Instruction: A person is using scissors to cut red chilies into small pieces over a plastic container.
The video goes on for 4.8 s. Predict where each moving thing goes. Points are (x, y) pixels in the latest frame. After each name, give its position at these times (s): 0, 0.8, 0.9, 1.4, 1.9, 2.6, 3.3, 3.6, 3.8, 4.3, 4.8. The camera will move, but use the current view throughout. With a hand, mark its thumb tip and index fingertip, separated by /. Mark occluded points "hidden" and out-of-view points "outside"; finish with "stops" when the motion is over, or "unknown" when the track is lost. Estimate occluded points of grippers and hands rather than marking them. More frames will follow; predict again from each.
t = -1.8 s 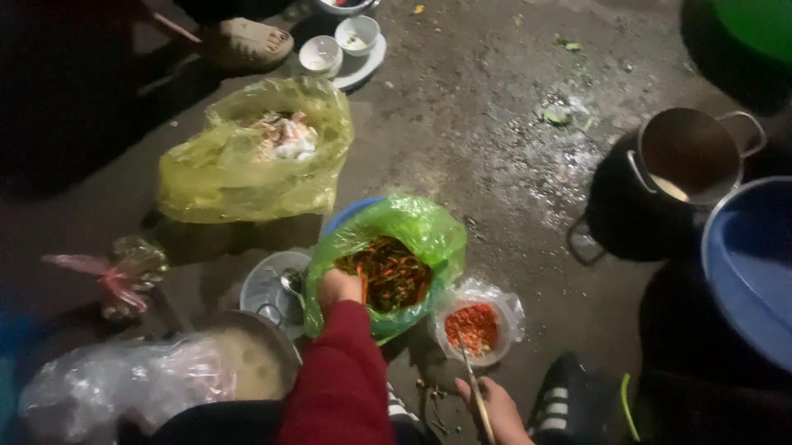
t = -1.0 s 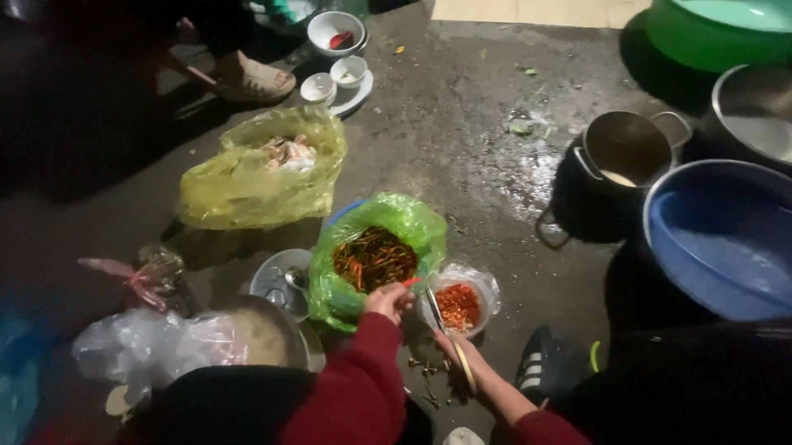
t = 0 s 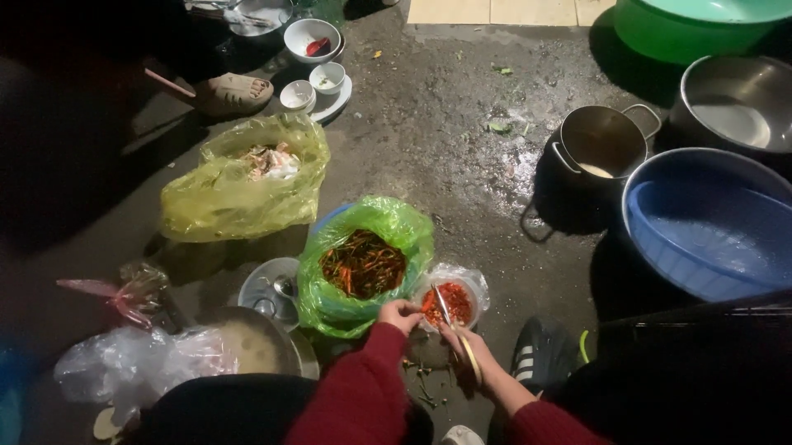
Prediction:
metal scissors with cream handles: (454, 330) (457, 333) (458, 334) (457, 337) (455, 338) (457, 350) stops
left hand: (421, 316)/(421, 311) (432, 323)/(435, 307) stops
right hand: (442, 326)/(436, 332) (443, 327)/(439, 341) (443, 327)/(439, 340) (445, 325)/(439, 336) (438, 335)/(435, 334) (439, 345)/(448, 341) (443, 329)/(436, 331) (443, 334)/(438, 337) (440, 335)/(435, 333) (435, 348)/(452, 340) (444, 326)/(441, 347)

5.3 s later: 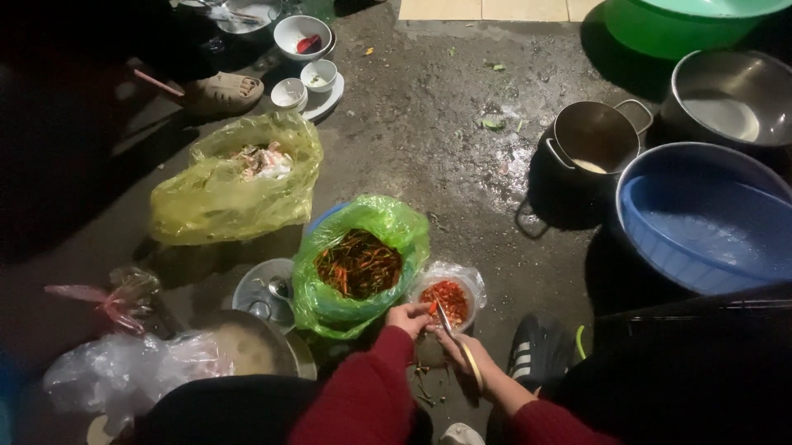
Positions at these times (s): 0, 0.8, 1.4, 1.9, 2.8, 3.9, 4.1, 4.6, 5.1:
right hand: (436, 328)/(429, 329) (439, 330)/(433, 344) (435, 337)/(447, 346) (432, 346)/(449, 341) (439, 331)/(435, 335) (428, 348)/(451, 341) (430, 349)/(448, 331) (440, 335)/(445, 351) (436, 337)/(435, 344)

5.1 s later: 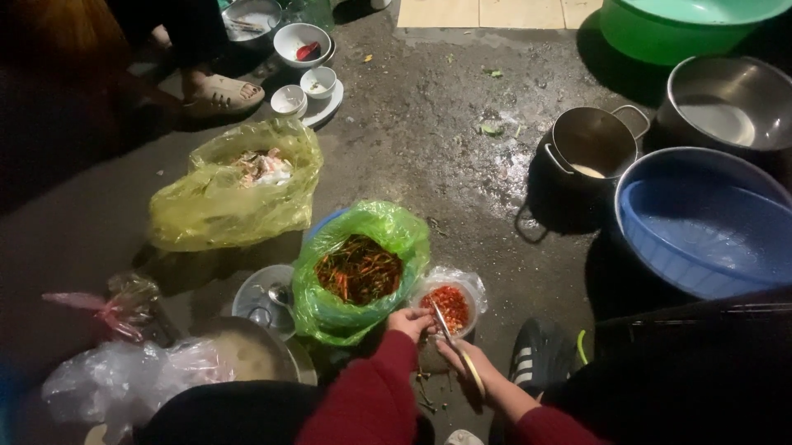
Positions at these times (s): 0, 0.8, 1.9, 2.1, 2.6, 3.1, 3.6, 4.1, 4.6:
left hand: (432, 317)/(433, 312) (426, 320)/(428, 315) (428, 315)/(427, 311) (428, 316)/(428, 311) (430, 315)/(429, 311) (428, 315)/(429, 311) (422, 312)/(415, 306) stops
right hand: (437, 342)/(435, 349) (429, 357)/(451, 351) (430, 353)/(451, 338) (433, 352)/(452, 339) (438, 341)/(442, 354) (437, 343)/(440, 350) (434, 346)/(447, 340) (433, 351)/(447, 345) (437, 345)/(433, 344)

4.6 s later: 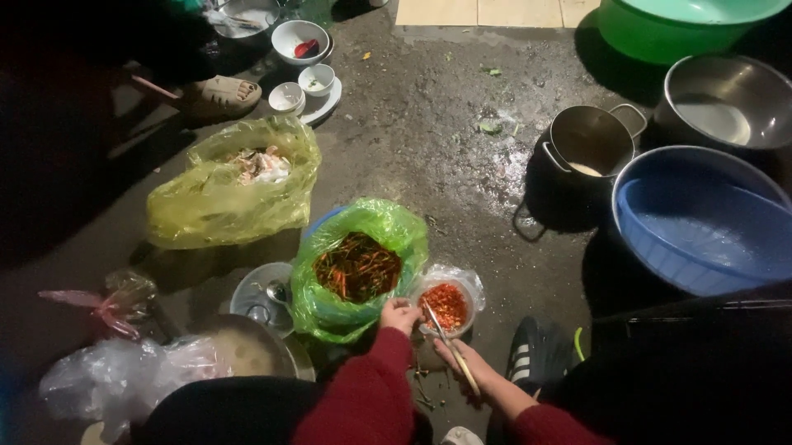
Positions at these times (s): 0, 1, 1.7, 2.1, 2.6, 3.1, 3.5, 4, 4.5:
small bunch of red chilies: hidden hidden (335, 277) (331, 275) (338, 275) (330, 279) (328, 287) (401, 296) (417, 307)
left hand: (421, 312)/(409, 303) (404, 323)/(406, 325) (325, 280)/(333, 283) (334, 281)/(333, 287) (340, 279)/(339, 282) (340, 289)/(340, 288) (335, 294)/(327, 282) (399, 294)/(394, 293) (411, 310)/(407, 304)
right hand: (435, 343)/(431, 343) (437, 344)/(450, 360) (434, 347)/(444, 359) (428, 346)/(438, 359) (430, 351)/(443, 360) (432, 354)/(437, 357) (440, 354)/(439, 352) (422, 349)/(420, 349) (437, 335)/(434, 340)

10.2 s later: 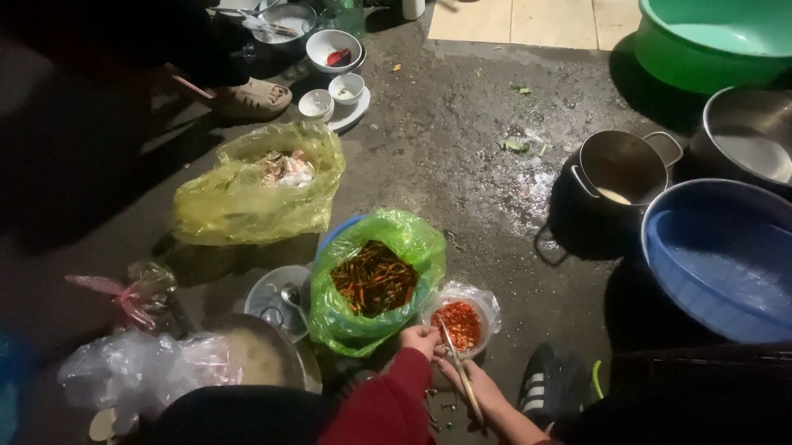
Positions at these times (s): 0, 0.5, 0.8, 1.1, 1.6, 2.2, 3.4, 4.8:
red chili pepper: hidden hidden hidden hidden hidden hidden (333, 276) (429, 313)
left hand: (438, 332)/(440, 332) (439, 333)/(438, 332) (440, 334)/(442, 330) (433, 333)/(426, 321) (440, 345)/(434, 335) (360, 309)/(366, 302) (329, 287)/(328, 286) (425, 317)/(422, 311)
right hand: (439, 361)/(443, 356) (439, 363)/(447, 360) (444, 363)/(451, 371) (438, 364)/(451, 372) (444, 368)/(452, 376) (449, 362)/(461, 380) (445, 362)/(449, 370) (445, 351)/(444, 358)

